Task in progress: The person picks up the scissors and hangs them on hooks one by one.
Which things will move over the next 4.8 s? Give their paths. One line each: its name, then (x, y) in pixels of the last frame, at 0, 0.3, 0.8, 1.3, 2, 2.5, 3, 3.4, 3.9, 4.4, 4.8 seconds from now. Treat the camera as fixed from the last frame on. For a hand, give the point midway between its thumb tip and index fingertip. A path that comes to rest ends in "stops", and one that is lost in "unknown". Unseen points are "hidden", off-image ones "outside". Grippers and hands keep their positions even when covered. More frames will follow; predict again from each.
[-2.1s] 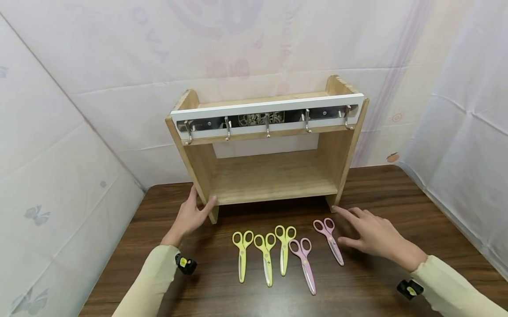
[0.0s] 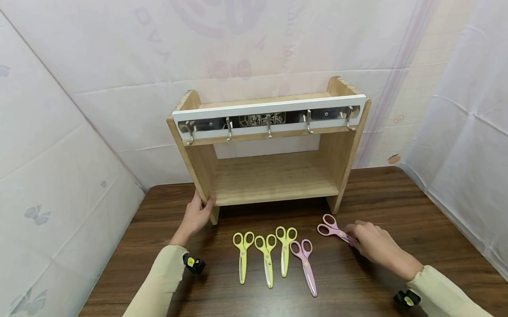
pink scissors: (337, 232) (338, 232) (342, 224) (349, 197) (353, 165) (359, 148) (357, 148) (354, 149) (349, 149) (344, 148) (344, 149)
right hand: (343, 242) (345, 241) (350, 230) (357, 202) (363, 170) (364, 155) (362, 156) (358, 160) (352, 164) (343, 169) (341, 170)

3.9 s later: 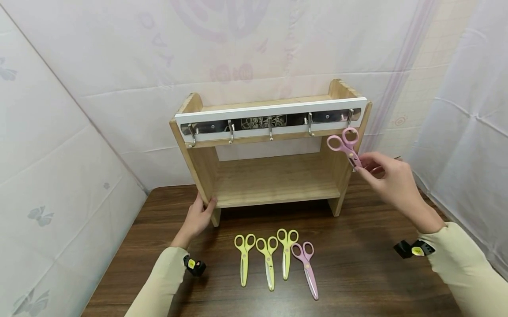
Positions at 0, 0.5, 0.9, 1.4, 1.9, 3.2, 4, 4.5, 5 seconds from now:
right hand: (353, 166) (345, 171) (343, 172) (343, 172) (343, 176) (300, 260) (298, 270) (308, 265) (320, 266)

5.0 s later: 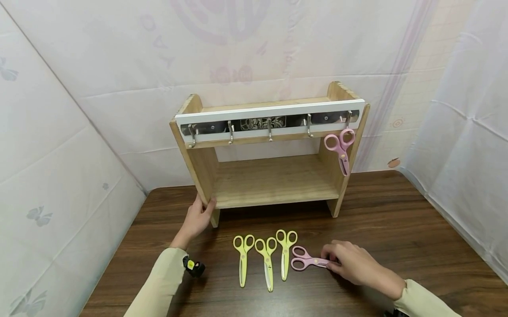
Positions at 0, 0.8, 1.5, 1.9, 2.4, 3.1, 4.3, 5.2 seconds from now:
pink scissors: (314, 262) (312, 248) (313, 247) (315, 232) (316, 203) (323, 161) (318, 158) (314, 156)
right hand: (319, 266) (318, 254) (320, 252) (323, 236) (325, 208) (330, 172) (324, 173) (320, 171)

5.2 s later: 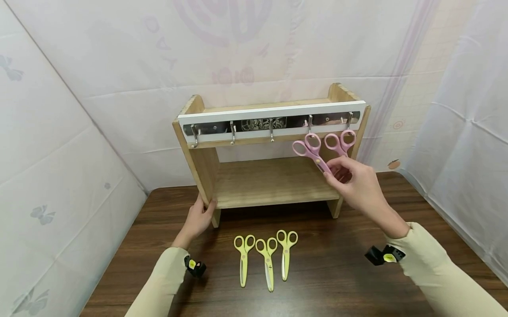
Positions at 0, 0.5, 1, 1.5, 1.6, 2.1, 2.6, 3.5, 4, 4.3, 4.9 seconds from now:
right hand: (321, 172) (314, 174) (309, 176) (309, 176) (309, 176) (311, 180) (300, 211) (273, 253) (273, 262) (275, 262) (298, 252)

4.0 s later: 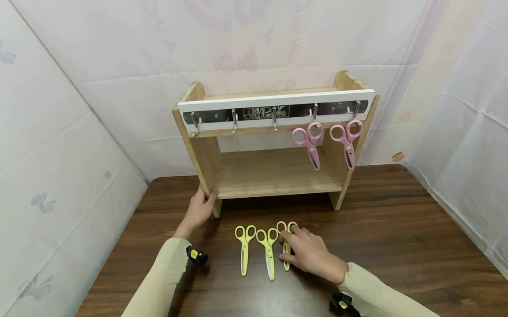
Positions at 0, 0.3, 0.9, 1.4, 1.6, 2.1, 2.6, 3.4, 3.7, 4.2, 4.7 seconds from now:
yellow scissors: (287, 243) (288, 243) (294, 239) (294, 238) (295, 234) (296, 231) (296, 231) (294, 205) (293, 192) (291, 168) (288, 152)
right hand: (274, 253) (275, 253) (298, 244) (301, 242) (300, 239) (301, 236) (302, 236) (302, 209) (301, 196) (298, 174) (295, 163)

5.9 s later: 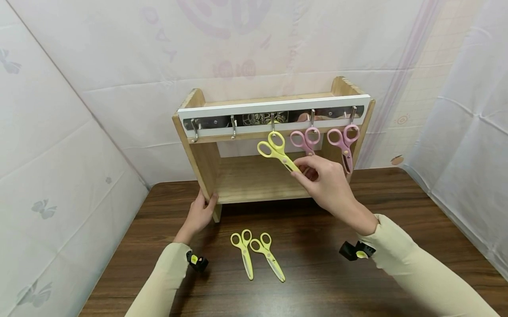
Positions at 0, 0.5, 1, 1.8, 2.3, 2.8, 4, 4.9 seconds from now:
right hand: (287, 170) (279, 172) (275, 174) (275, 173) (275, 175) (277, 200) (261, 260) (268, 259)

